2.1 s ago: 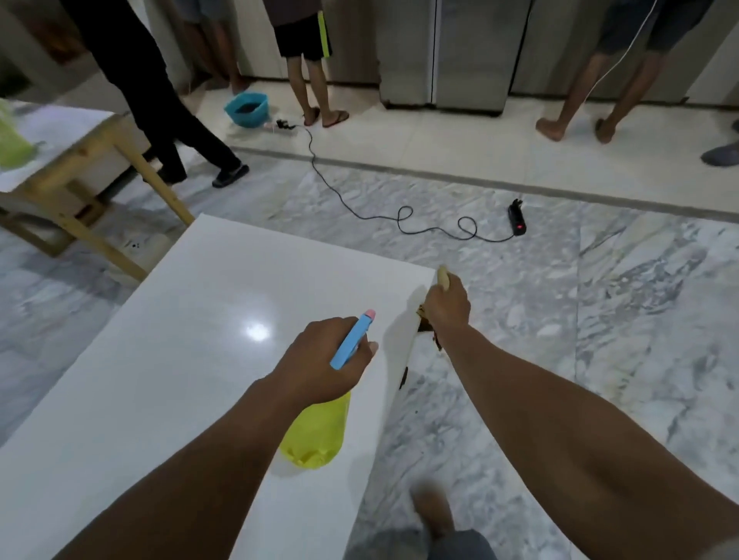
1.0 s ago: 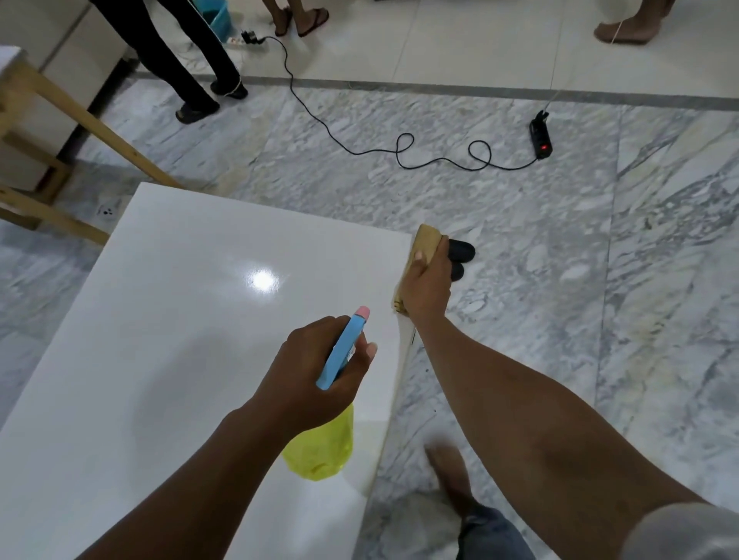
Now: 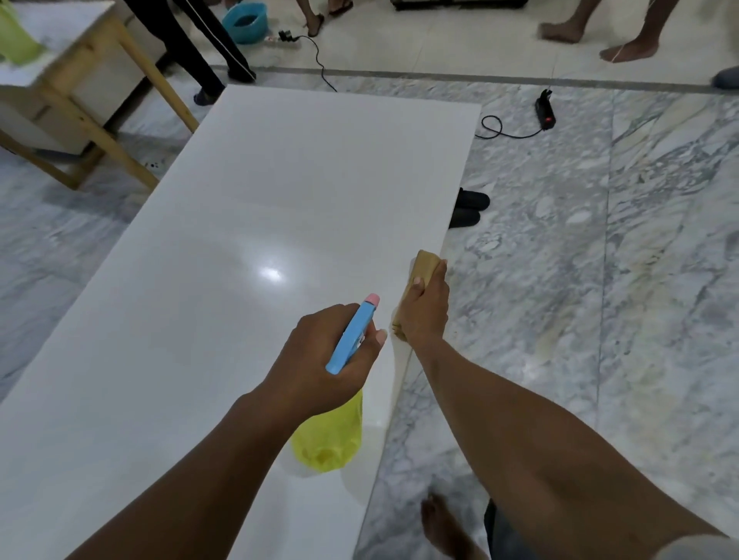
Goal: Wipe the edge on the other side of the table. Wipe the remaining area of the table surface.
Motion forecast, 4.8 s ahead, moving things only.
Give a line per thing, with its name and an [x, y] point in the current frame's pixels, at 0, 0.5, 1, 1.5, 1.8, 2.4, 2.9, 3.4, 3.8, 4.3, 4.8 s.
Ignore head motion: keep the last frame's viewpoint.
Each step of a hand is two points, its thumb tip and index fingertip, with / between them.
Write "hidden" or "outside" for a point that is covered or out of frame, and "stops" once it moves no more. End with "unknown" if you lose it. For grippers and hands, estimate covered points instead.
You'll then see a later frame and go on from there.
yellow spray bottle with blue trigger: [333, 410] outside outside hidden hidden hidden hidden hidden hidden hidden outside
tan folded rag: [418, 282] [382, 405] outside outside outside outside outside outside hidden outside outside
left hand: [385, 331]/[368, 345] [327, 534]/outside outside outside unknown
right hand: [424, 278]/[446, 261] [387, 407]/[413, 383] outside outside outside outside outside outside unknown

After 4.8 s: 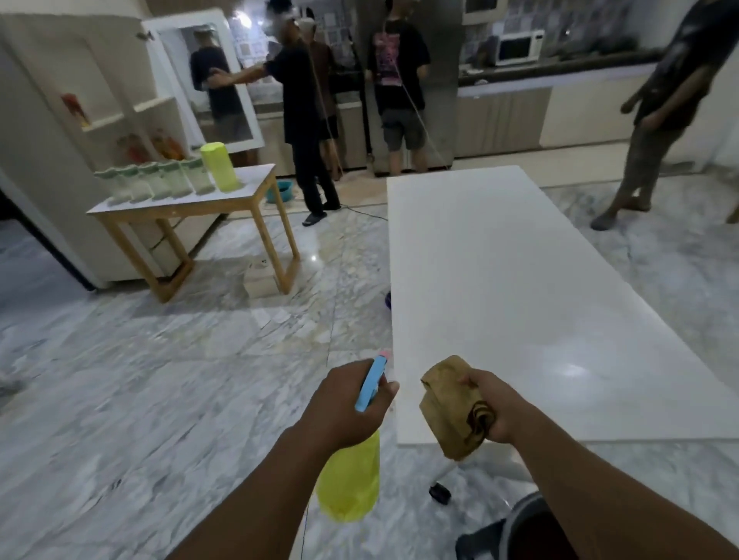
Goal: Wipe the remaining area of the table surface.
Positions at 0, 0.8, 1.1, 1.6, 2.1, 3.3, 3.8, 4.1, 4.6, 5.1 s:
yellow spray bottle with blue trigger: [352, 460] [351, 371] [400, 325] [463, 320] [420, 317] [440, 316] stops
tan folded rag: [455, 406] [485, 399] [539, 350] [564, 379] [451, 395] [474, 386] [471, 386] [461, 378] stops
left hand: [393, 382]/[377, 395] [401, 339]/[386, 342] [443, 304]/[434, 310] [502, 311]/[498, 312] [461, 315]/[464, 314] [476, 316]/[483, 315] [468, 314]/[474, 313] stops
right hand: [458, 384]/[443, 395] [496, 394]/[491, 395] [554, 355]/[539, 349] [538, 390]/[552, 378] [426, 408]/[446, 385] [451, 377]/[471, 388] [443, 380]/[462, 390] [437, 366]/[444, 378] [440, 370]/[456, 378] [430, 383]/[454, 383]

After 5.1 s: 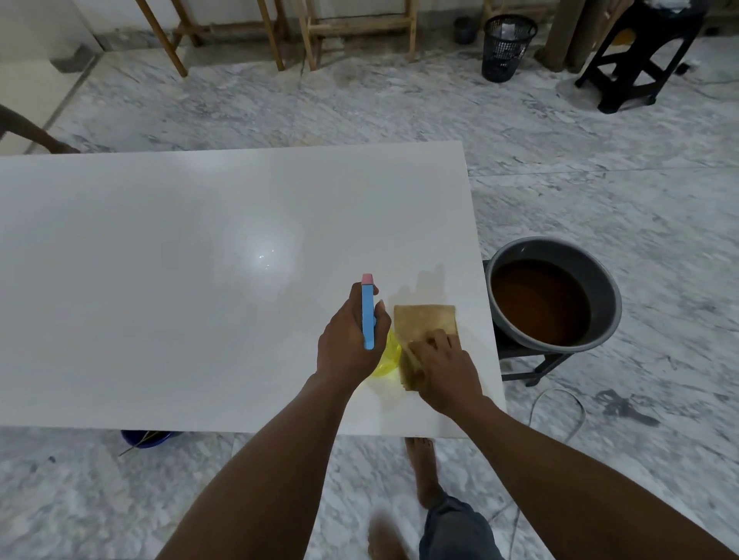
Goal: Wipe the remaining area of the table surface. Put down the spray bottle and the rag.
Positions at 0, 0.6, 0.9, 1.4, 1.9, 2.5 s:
yellow spray bottle with blue trigger: [381, 350] [383, 349] [383, 349] [375, 354] [370, 362] [361, 364]
tan folded rag: [426, 341] [425, 341] [428, 339] [426, 340] [421, 365] [423, 383]
left hand: [380, 302]/[371, 291] [381, 304]/[371, 292] [382, 304]/[371, 292] [369, 308]/[359, 295] [376, 326]/[347, 297] [346, 366]/[323, 295]
right hand: [415, 383]/[418, 351] [416, 379]/[416, 335] [412, 386]/[413, 349] [424, 396]/[419, 380] [413, 426]/[407, 386] [418, 360]/[415, 323]

